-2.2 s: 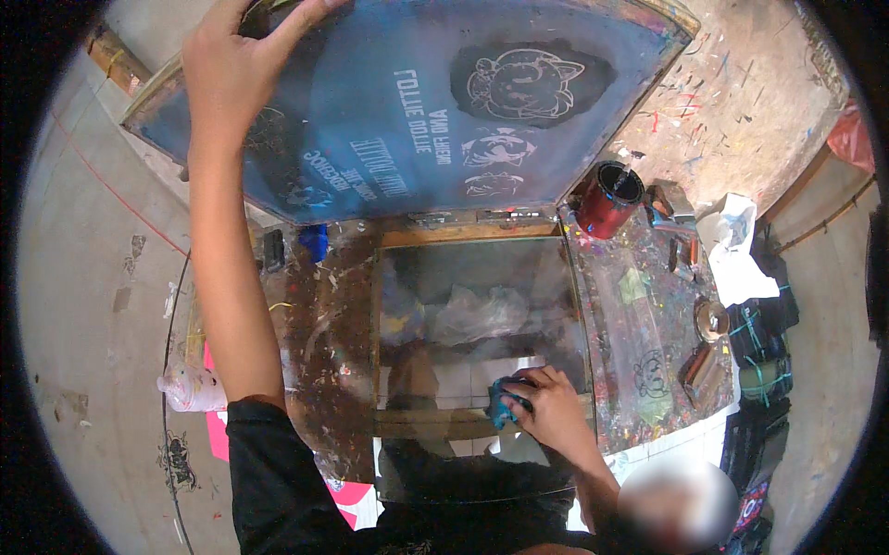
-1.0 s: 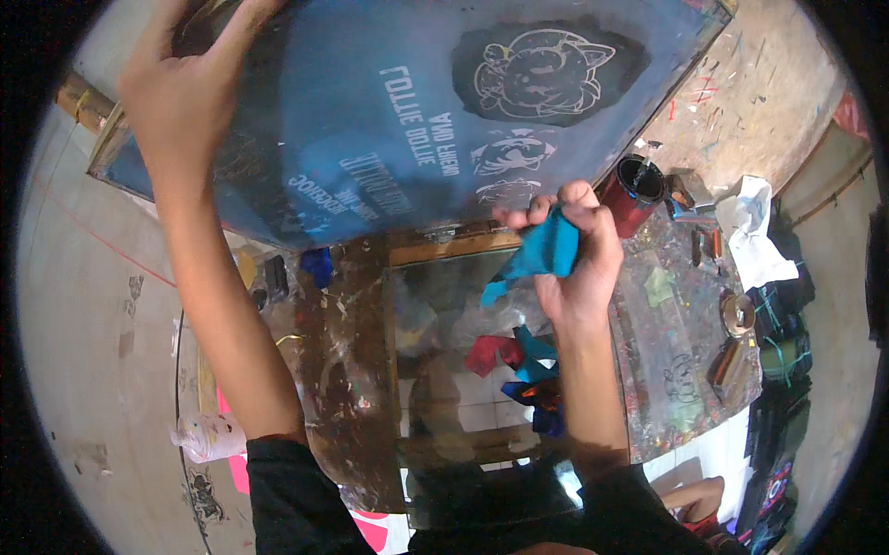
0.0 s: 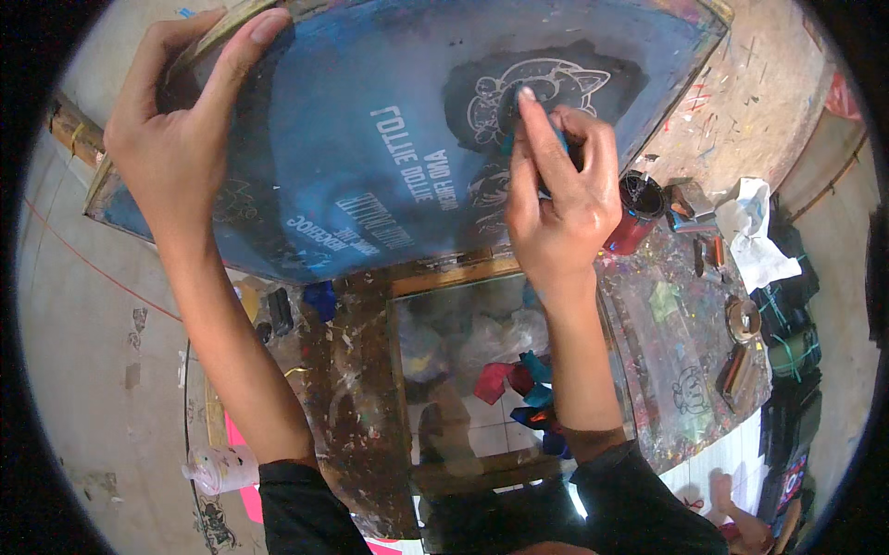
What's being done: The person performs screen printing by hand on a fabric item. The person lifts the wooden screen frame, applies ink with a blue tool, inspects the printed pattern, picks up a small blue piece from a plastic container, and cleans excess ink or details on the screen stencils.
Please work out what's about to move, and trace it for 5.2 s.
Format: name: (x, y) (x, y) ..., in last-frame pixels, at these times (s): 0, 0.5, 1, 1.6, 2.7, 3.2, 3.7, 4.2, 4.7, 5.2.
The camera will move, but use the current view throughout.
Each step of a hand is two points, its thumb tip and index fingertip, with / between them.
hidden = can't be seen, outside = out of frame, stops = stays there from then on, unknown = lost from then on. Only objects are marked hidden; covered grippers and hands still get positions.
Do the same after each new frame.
teal rag of fabric scraps: (542, 142) (538, 137) (539, 135) (539, 133) (550, 128) (559, 123) (553, 129) (545, 128) (547, 126) (535, 138)
left hand: (246, 33)/(214, 29) (264, 26)/(220, 27) (262, 28)/(223, 25) (267, 24)/(226, 24) (270, 26)/(221, 27) stops
right hand: (529, 135)/(527, 91) (527, 142)/(522, 95) (522, 147)/(508, 99) (525, 145)/(507, 95) (528, 147)/(503, 83) (540, 138)/(521, 80) (538, 133)/(526, 83) (535, 136)/(533, 90) (528, 137)/(515, 86) (505, 159)/(494, 105)

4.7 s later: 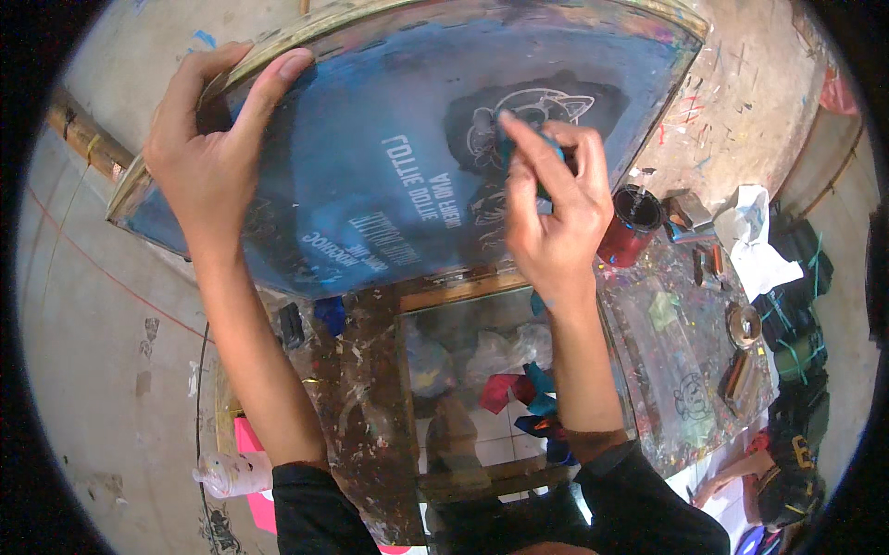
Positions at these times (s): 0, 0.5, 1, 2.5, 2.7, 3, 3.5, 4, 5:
teal rag of fabric scraps: (539, 150) (529, 161) (530, 160) (519, 177) (520, 175) (518, 173) (519, 168) (518, 169) (527, 171)
right hand: (522, 160)/(509, 115) (503, 180)/(491, 133) (511, 179)/(492, 135) (495, 200)/(483, 149) (496, 201)/(483, 148) (494, 198)/(478, 144) (498, 192)/(479, 141) (500, 193)/(481, 142) (510, 197)/(494, 148)

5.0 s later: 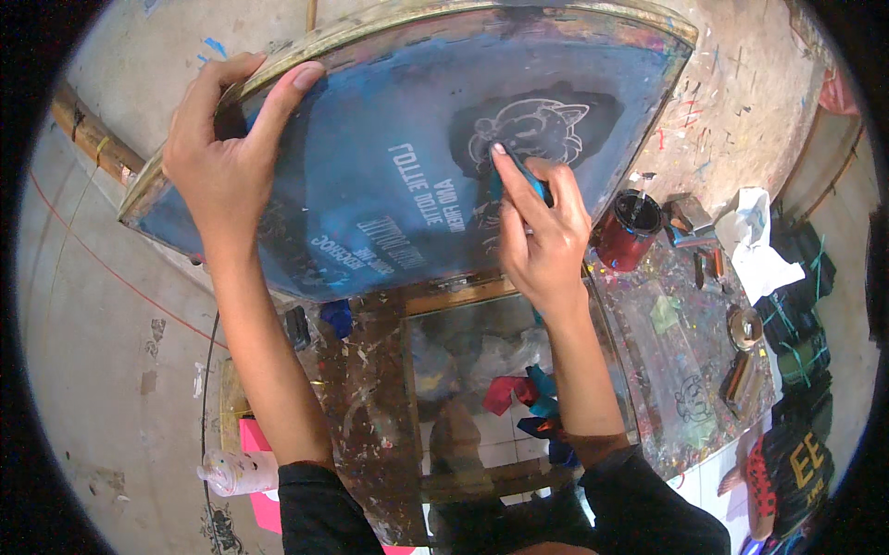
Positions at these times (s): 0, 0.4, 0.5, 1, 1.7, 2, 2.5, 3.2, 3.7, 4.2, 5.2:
teal rag of fabric scraps: (526, 178) (526, 178) (526, 180) (531, 187) (542, 174) (544, 170) (545, 168) (564, 174) (566, 161) (554, 149) (570, 160)
right hand: (510, 203)/(494, 156) (508, 201)/(492, 155) (509, 201)/(493, 153) (513, 206)/(500, 156) (531, 191)/(524, 137) (533, 190)/(529, 138) (536, 188)/(530, 137) (552, 191)/(548, 140) (551, 184)/(548, 130) (542, 174)/(540, 122) (561, 179)/(563, 126)

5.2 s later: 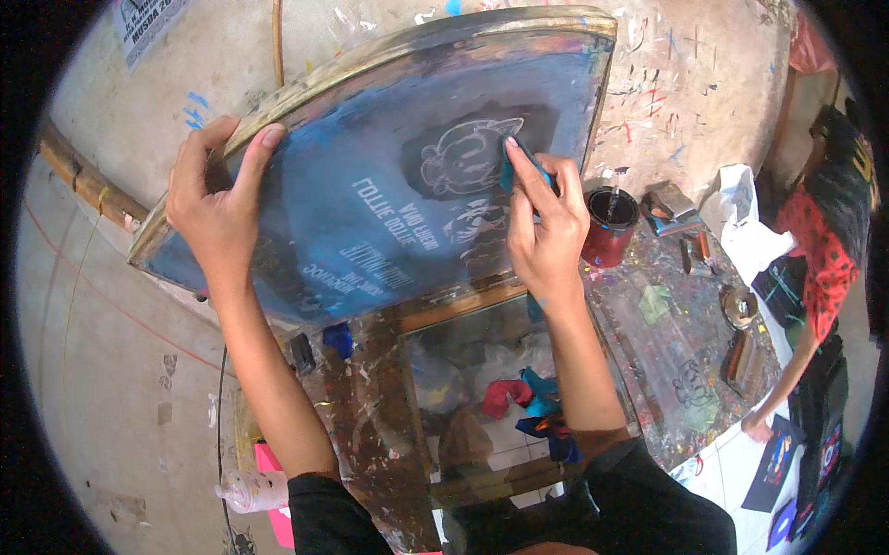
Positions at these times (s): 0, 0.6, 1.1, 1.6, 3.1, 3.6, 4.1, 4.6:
teal rag of fabric scraps: (525, 169) (525, 168) (522, 165) (523, 159) (533, 222) (486, 195) (478, 193) (475, 188)
right hand: (520, 188)/(512, 139) (526, 184)/(517, 137) (527, 178)/(520, 135) (531, 173)/(522, 134) (527, 227)/(525, 214) (480, 195)/(489, 171) (472, 207)/(475, 176) (471, 203)/(470, 172)

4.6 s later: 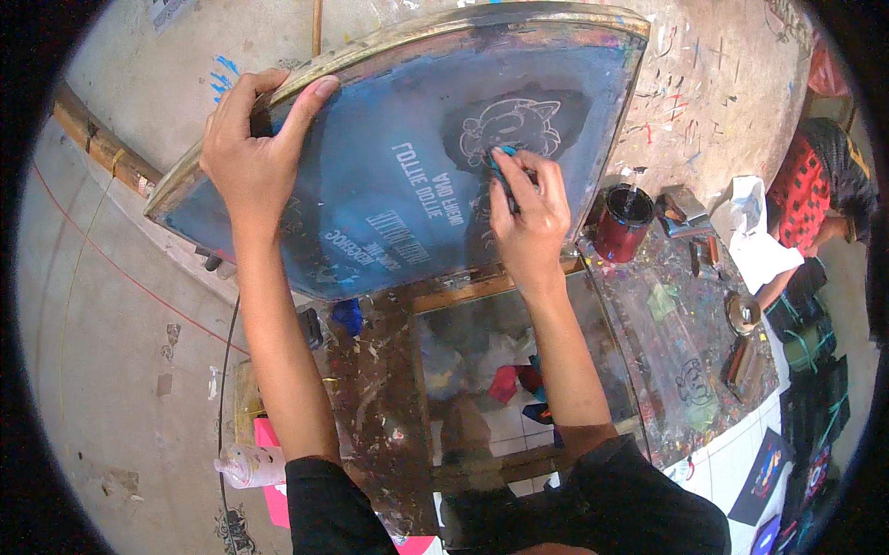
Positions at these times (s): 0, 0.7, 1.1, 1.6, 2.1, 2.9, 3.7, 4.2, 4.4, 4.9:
teal rag of fabric scraps: (504, 171) (510, 177) (503, 168) (513, 169) (497, 168) (482, 162) (478, 171) (478, 156) stops
right hand: (499, 185)/(501, 155) (501, 185)/(502, 155) (500, 181)/(505, 148) (505, 186)/(504, 154) (496, 184)/(490, 152) (481, 188)/(479, 150) (475, 191)/(475, 153) unknown

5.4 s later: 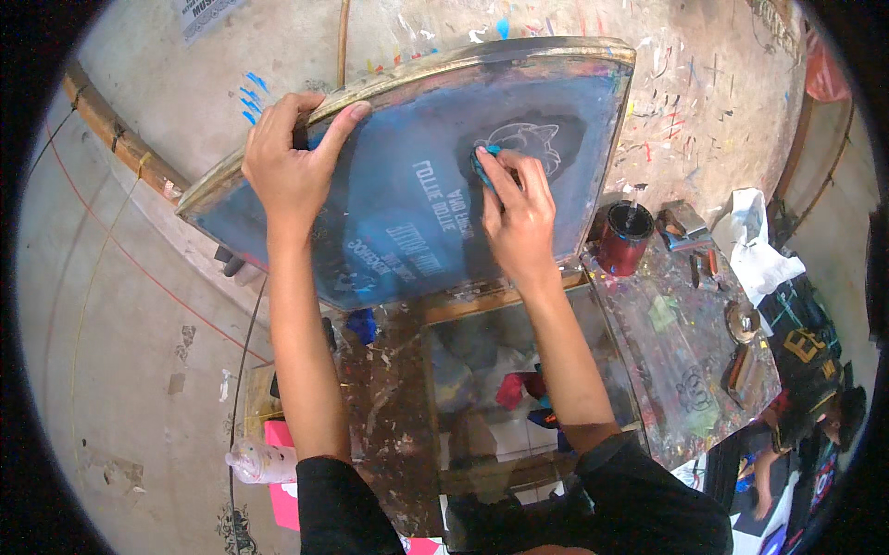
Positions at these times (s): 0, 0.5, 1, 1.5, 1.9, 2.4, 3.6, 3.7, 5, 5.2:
teal rag of fabric scraps: (486, 164) (489, 167) (491, 172) (490, 170) (497, 163) (502, 167) (509, 165) (519, 162) (528, 163) (528, 163)
right hand: (490, 190)/(484, 152) (493, 193)/(486, 156) (491, 192)/(487, 153) (487, 189)/(484, 150) (496, 184)/(494, 147) (499, 181)/(498, 145) (506, 159)/(512, 135) (509, 157)/(516, 134) (524, 168)/(529, 135) (524, 168)/(528, 134)

